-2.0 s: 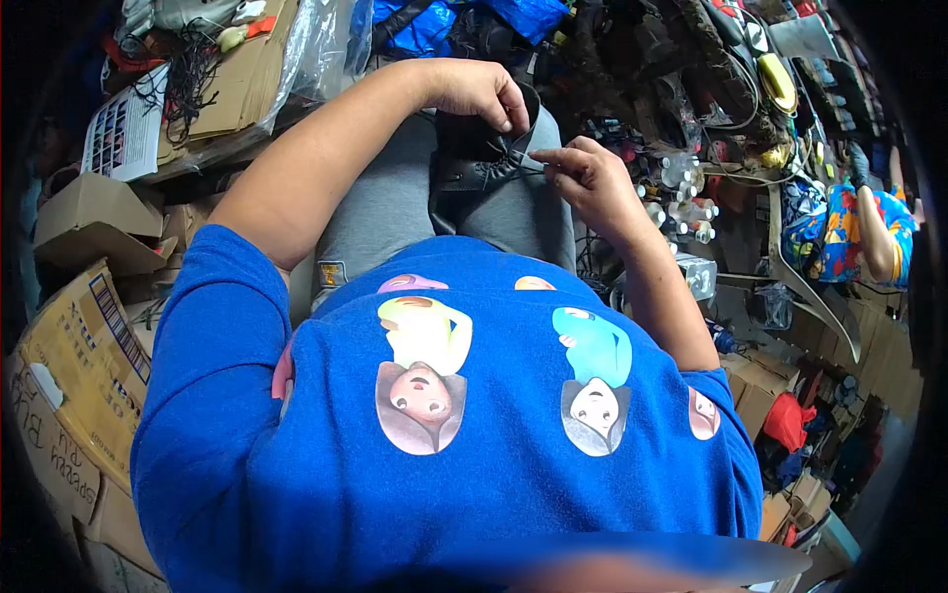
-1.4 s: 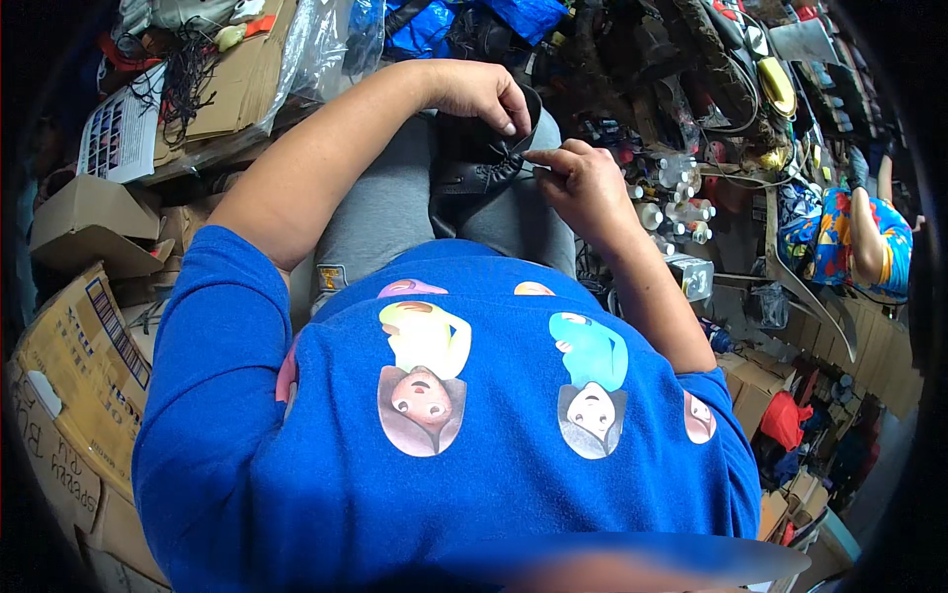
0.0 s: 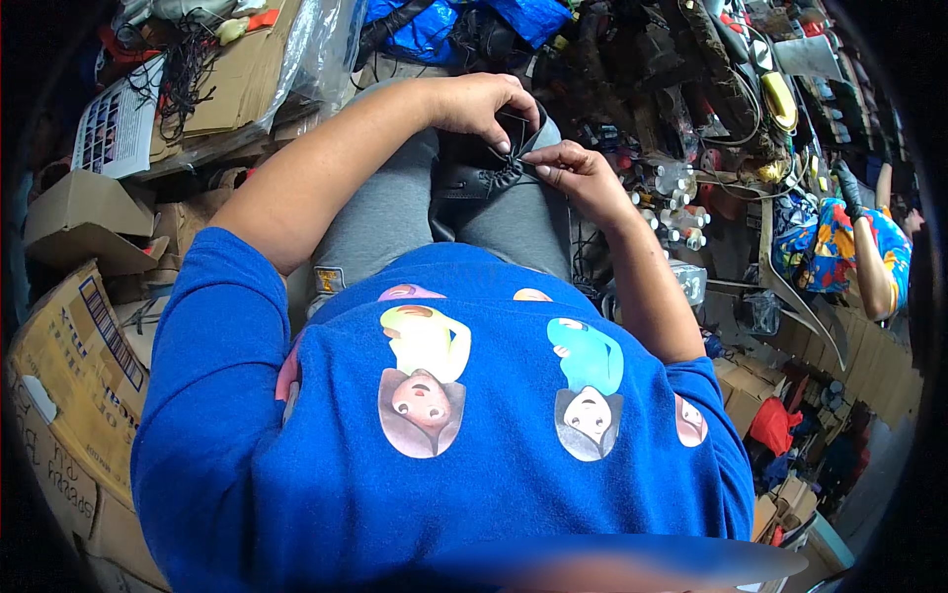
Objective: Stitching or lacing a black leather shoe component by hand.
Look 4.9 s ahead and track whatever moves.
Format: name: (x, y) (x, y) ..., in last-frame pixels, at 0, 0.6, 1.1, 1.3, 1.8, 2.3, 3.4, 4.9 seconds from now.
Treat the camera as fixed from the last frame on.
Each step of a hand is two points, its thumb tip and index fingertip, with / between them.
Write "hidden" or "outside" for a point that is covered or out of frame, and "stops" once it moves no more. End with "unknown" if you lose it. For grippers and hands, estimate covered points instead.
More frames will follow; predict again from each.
black leather shoe upper: (480, 156) (485, 153) (490, 149) (490, 149) (492, 152) (492, 152) (494, 166) (499, 146)
left hand: (497, 147)/(531, 128) (449, 131)/(473, 122) (477, 146)/(494, 143) (473, 146)/(491, 141) (474, 151)/(491, 148) (476, 150)/(491, 148) (487, 149)/(504, 152) (481, 160)/(491, 148)
right hand: (537, 173)/(524, 159) (543, 187)/(526, 168) (557, 178)/(529, 160) (554, 173)/(527, 159) (552, 174)/(529, 162) (556, 176)/(529, 162) (547, 182)/(524, 163) (531, 177)/(522, 161)

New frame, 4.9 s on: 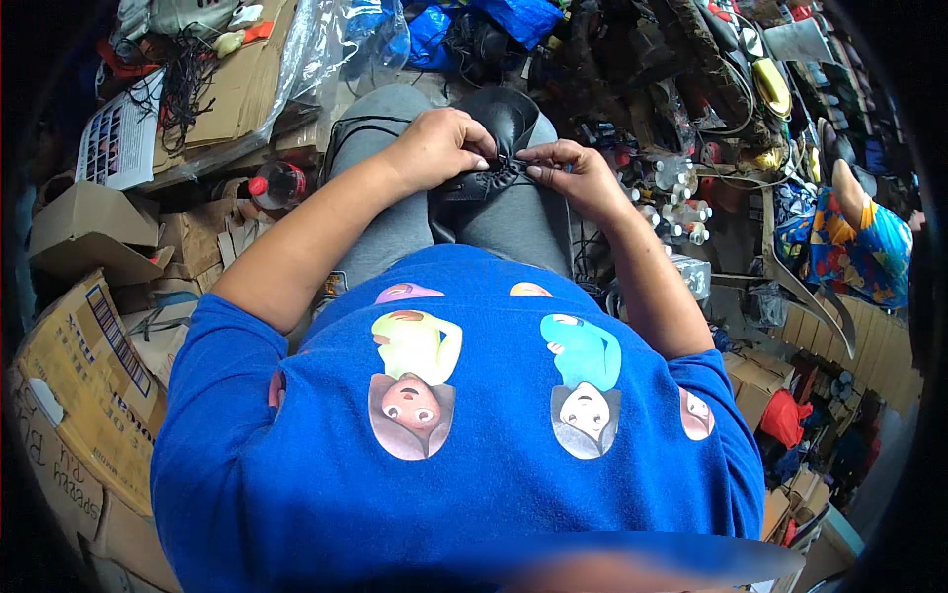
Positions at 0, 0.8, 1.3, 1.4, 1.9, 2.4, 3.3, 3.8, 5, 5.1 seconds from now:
black leather shoe upper: (496, 145) (501, 152) (506, 137) (511, 140) (511, 125) (487, 147) (487, 147) (487, 147) (481, 167) (480, 163)
black stitching thread with needles: (508, 162) (516, 165) (535, 170) (539, 170) (517, 159) (486, 159) (494, 154) (513, 170) (537, 163) (535, 159)
left hand: (480, 160)/(488, 148) (486, 152)/(484, 145) (492, 156)/(492, 150) (493, 160)/(493, 153) (489, 159)/(492, 152) (317, 154)/(330, 137) (170, 102)/(168, 91) (424, 153)/(454, 121) (513, 151)/(526, 115) (509, 152)/(518, 121)
right hand: (529, 175)/(520, 159) (529, 174)/(540, 172) (570, 189)/(575, 186) (582, 168)/(585, 166) (539, 166)/(537, 164) (579, 187)/(575, 179) (668, 219)/(665, 208) (561, 199)/(562, 169) (550, 155)/(548, 144) (548, 157)/(544, 146)

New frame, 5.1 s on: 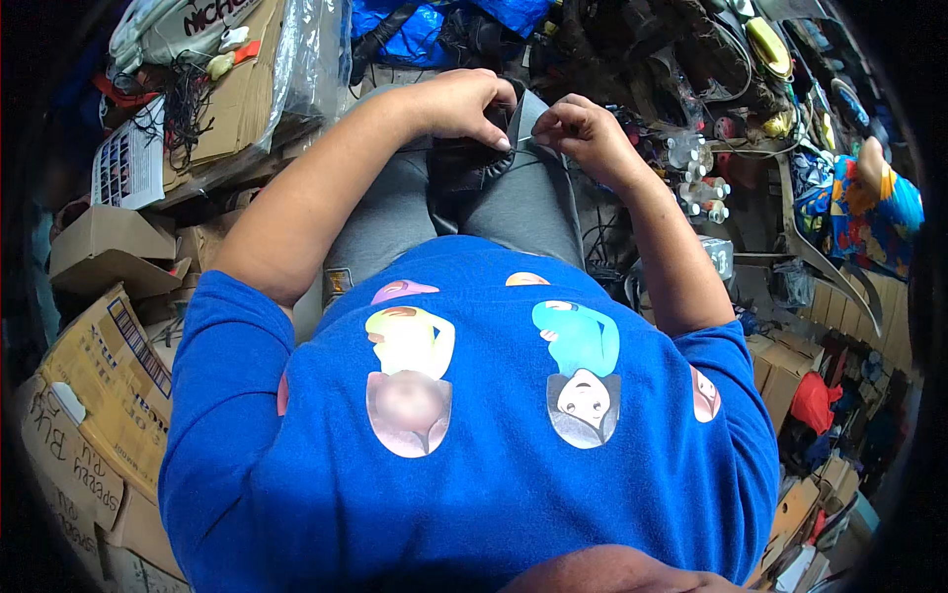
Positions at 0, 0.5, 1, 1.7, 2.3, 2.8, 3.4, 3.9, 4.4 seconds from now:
black stitching thread with needles: (530, 145) (523, 148) (518, 151) (503, 144) (498, 147) (509, 153) (533, 159) (534, 165) (525, 159)
left hand: (502, 141)/(509, 109) (504, 151)/(503, 136) (498, 149)/(513, 142) (497, 133)/(516, 115) (409, 125)/(416, 128) (384, 31)/(377, 73) (500, 118)/(496, 87) (520, 131)/(515, 95) (506, 127)/(517, 111)
right hand: (544, 142)/(538, 131) (539, 149)/(534, 139) (531, 167)/(526, 153) (521, 151)/(519, 144) (612, 96)/(587, 100) (605, 119)/(602, 156) (560, 144)/(561, 137) (564, 173)/(587, 186) (552, 163)/(534, 146)

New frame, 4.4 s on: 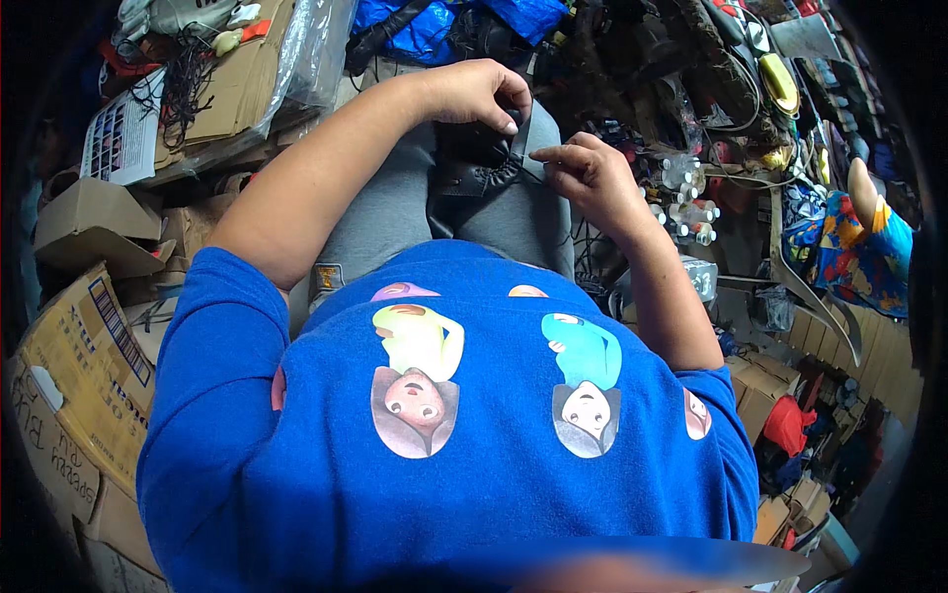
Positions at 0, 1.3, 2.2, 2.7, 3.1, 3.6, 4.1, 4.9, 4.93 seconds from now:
black stitching thread with needles: (527, 169) (524, 154) (515, 152) (505, 151) (512, 153) stops
left hand: (511, 135)/(524, 119) (500, 137)/(532, 116) (489, 120)/(527, 97) (451, 153)/(459, 142) (472, 152)/(488, 140) (480, 152)/(495, 144) (477, 158)/(494, 143) (499, 153)/(498, 145) (499, 153)/(498, 145)
right hand: (554, 175)/(538, 157) (550, 165)/(535, 150) (535, 162)/(527, 148) (542, 183)/(523, 160) (556, 165)/(529, 150) (552, 165)/(528, 151) (537, 168)/(522, 149) (523, 156)/(522, 145) (521, 157)/(524, 149)

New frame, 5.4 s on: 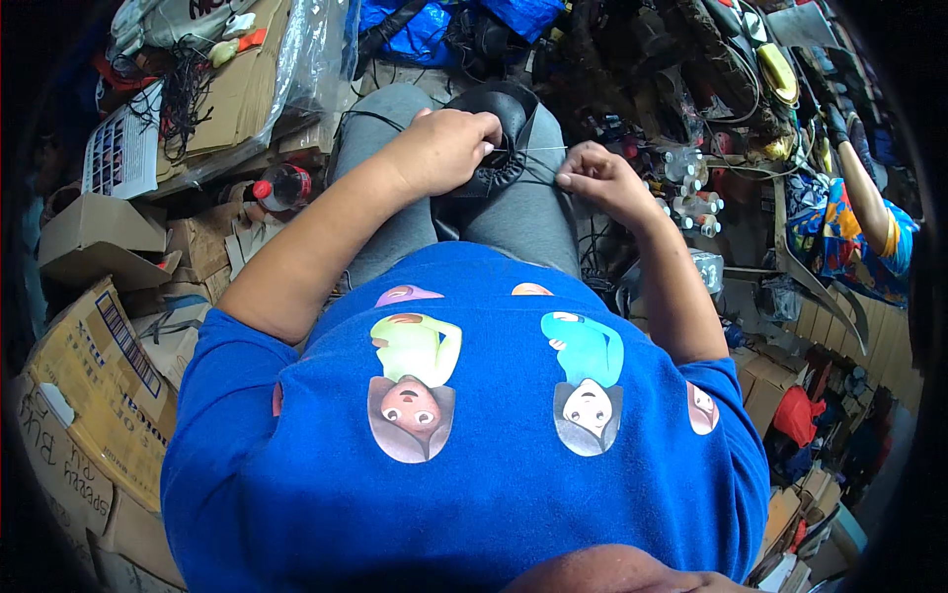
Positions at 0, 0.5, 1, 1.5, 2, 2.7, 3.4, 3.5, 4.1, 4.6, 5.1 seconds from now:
black leather shoe upper: (498, 145) (497, 144) (482, 144) (482, 144) (482, 144) (482, 144) (479, 159) (479, 159) (475, 154) (483, 147) (483, 147)
black stitching thread with needles: (535, 157) (524, 151) (500, 148) (505, 148) (511, 153) (506, 153) (526, 157) (526, 158) (502, 154) (470, 151) (474, 119)
left hand: (487, 148)/(487, 141) (486, 147)/(488, 142) (339, 133)/(345, 133) (286, 125)/(284, 110) (398, 142)/(414, 103) (313, 100)/(308, 68) (507, 153)/(512, 142) (506, 153)/(515, 143) (500, 142)/(522, 126) (404, 157)/(399, 148) (431, 46)/(425, 94)
right hand: (560, 178)/(561, 171) (548, 150)/(546, 141) (613, 144)/(612, 141) (622, 190)/(616, 173) (595, 193)/(594, 161) (614, 165)/(607, 145) (541, 160)/(536, 150) (538, 166)/(533, 155) (537, 156)/(524, 149) (549, 153)/(555, 147) (529, 182)/(539, 157)

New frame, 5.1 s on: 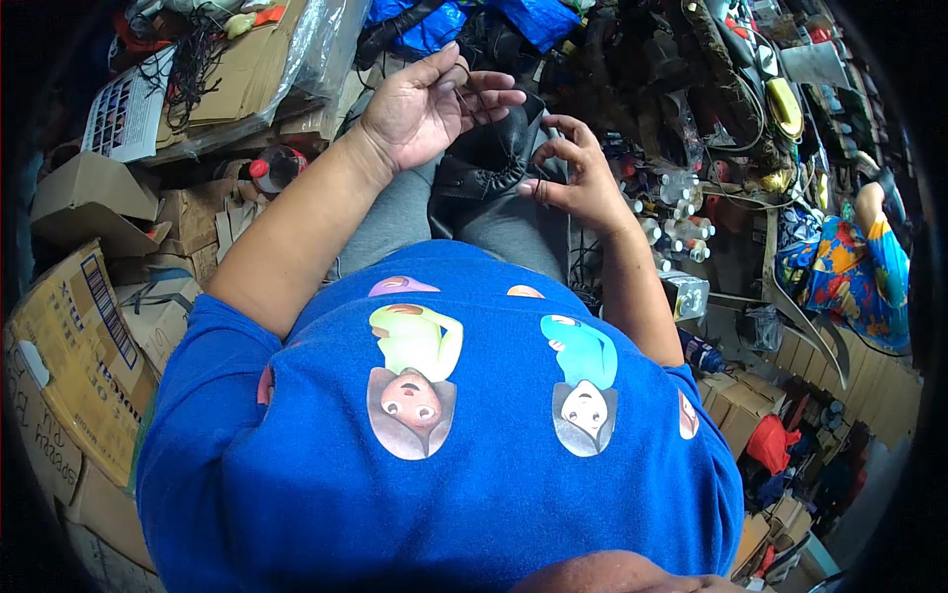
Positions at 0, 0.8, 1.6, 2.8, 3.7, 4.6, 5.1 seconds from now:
black stitching thread with needles: (481, 119) (497, 150) (549, 189) (549, 169) (554, 164) (482, 152) (465, 132)
left hand: (448, 42)/(436, 88) (385, 33)/(390, 55) (525, 142)/(524, 119) (517, 142)/(539, 121) (508, 148)/(541, 119) (453, 190)/(471, 164) (355, 93)/(355, 80)
right hand: (527, 188)/(540, 164) (607, 187)/(596, 181) (578, 186)/(573, 176) (554, 169)/(540, 158) (550, 167)/(536, 150) (515, 132)/(535, 126) (546, 164)/(534, 150)

